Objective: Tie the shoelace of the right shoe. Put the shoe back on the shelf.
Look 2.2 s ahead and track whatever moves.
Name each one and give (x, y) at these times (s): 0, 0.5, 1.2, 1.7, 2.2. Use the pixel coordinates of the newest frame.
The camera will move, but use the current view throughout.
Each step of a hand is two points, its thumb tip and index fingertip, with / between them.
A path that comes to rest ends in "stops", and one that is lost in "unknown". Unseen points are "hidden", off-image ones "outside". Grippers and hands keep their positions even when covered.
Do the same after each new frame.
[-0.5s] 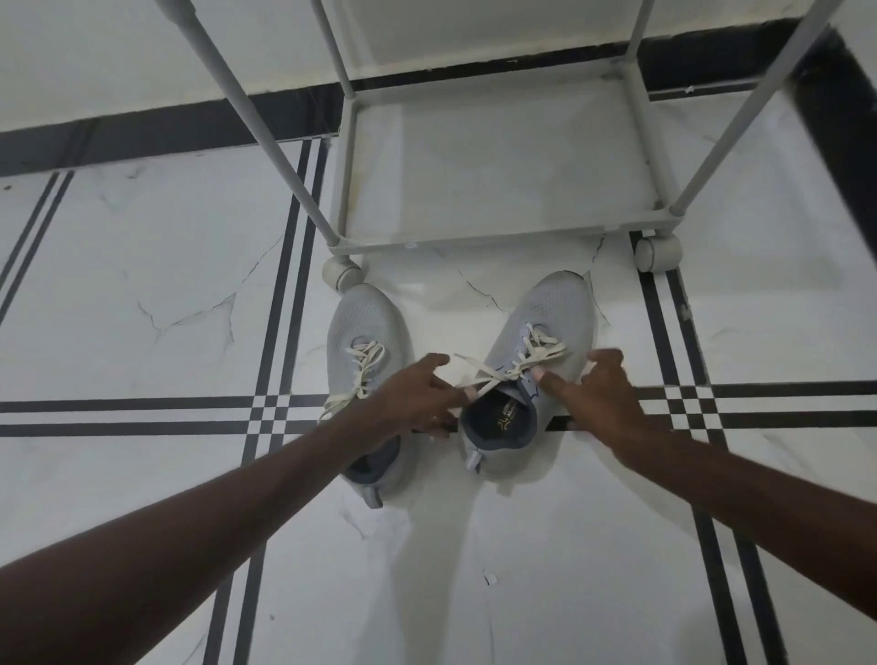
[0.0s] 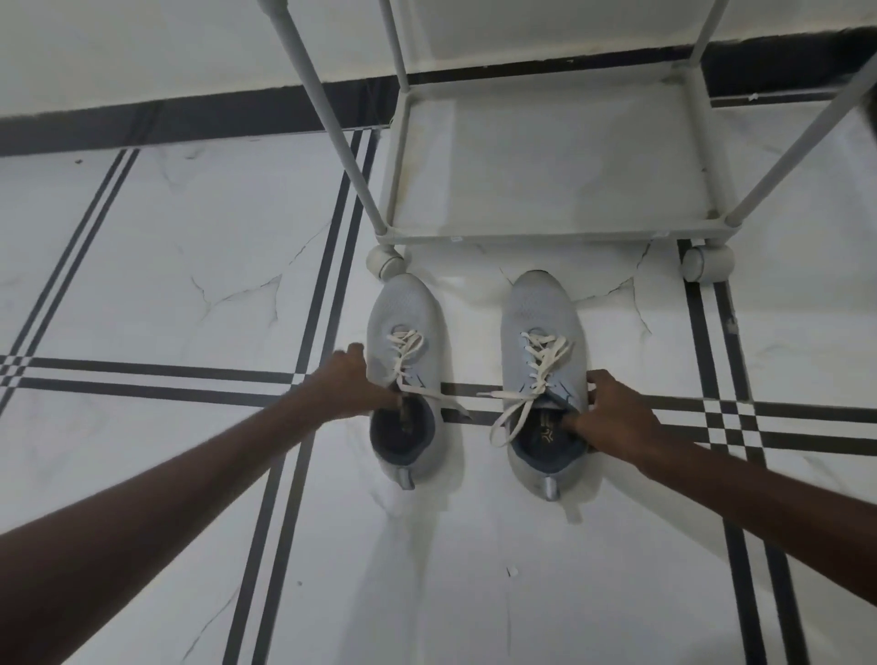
grey sneaker with white laces: (407, 378) (434, 377) outside hidden outside
grey sneaker with white laces: (545, 383) (514, 377) outside hidden outside
left hand: (395, 405)/(368, 366) (413, 418)/(407, 404) (270, 150)/(289, 88) unknown
right hand: (558, 422)/(578, 388) (529, 420)/(545, 389) unknown

